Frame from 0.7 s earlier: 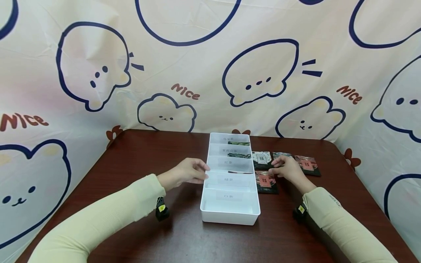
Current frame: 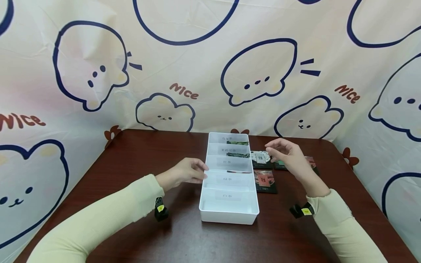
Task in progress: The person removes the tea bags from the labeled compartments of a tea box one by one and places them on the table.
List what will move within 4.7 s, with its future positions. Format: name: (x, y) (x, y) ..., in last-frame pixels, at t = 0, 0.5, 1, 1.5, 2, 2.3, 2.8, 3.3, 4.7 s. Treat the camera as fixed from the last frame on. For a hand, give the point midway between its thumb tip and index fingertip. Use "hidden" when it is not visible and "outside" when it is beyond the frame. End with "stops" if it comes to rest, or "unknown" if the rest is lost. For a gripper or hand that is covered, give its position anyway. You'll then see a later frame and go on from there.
red and black tea bag: (239, 172) (239, 172) (239, 172) (238, 172) (239, 172) (240, 167) (263, 144) (284, 151) (289, 182)
right hand: (262, 148) (249, 166) (246, 172) (242, 173) (242, 173) (246, 163) (274, 137) (291, 140) (288, 170)

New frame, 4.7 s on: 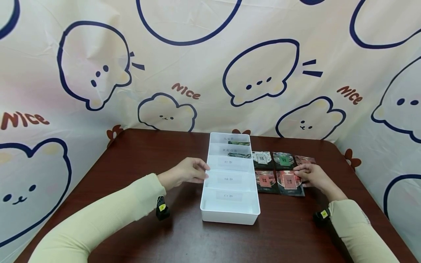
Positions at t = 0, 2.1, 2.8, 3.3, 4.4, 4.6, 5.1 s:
right hand: (290, 171) (289, 162) (277, 133) (252, 141) (242, 158) (242, 158) (242, 153)

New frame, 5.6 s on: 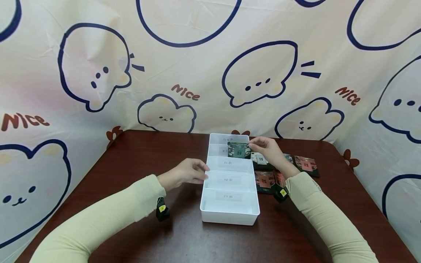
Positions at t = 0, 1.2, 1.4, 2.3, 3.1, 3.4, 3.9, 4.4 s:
teal floral tea bag: (239, 150) (291, 153) (301, 159) (317, 185) (314, 188) stops
right hand: (244, 145) (296, 138) (305, 145) (317, 172) (313, 177) stops

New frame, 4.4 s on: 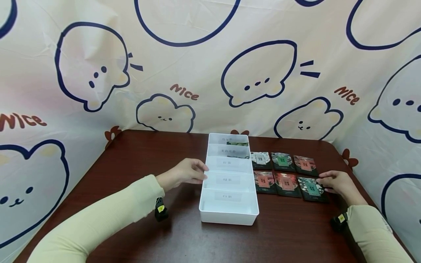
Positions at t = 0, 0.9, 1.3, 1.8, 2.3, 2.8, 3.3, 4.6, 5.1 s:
teal floral tea bag: (238, 156) (238, 156) (238, 156) (238, 156) (237, 156) (237, 154) (239, 151) (267, 145) (281, 167)
right hand: (313, 179) (265, 138) (247, 147) (241, 157) (241, 158) (241, 155) (243, 151) (275, 133) (285, 156)

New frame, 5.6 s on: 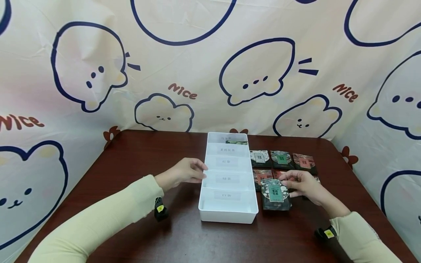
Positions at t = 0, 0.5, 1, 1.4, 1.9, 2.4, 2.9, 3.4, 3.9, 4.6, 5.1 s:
teal floral tea bag: (276, 194) (270, 207) stops
right hand: (276, 181) (268, 192) (267, 195) (267, 196) (267, 197) (267, 197) (270, 179) (263, 142) (244, 136) (238, 144) (238, 144)

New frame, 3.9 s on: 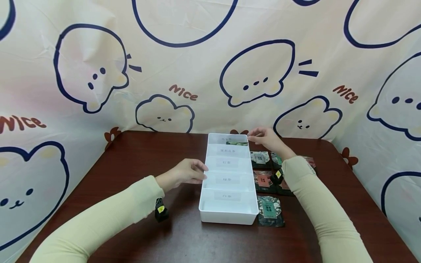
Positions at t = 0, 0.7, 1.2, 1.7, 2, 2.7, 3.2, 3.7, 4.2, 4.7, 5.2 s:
light green tea bag: (237, 143) (237, 143) (236, 143) (235, 143) (236, 141) (249, 128) (261, 133) (272, 158) (283, 180) (288, 197) (296, 206)
right hand: (244, 137) (238, 145) (239, 145) (239, 144) (239, 139) (252, 116) (265, 121) (276, 145) (283, 165) (286, 181) (294, 190)

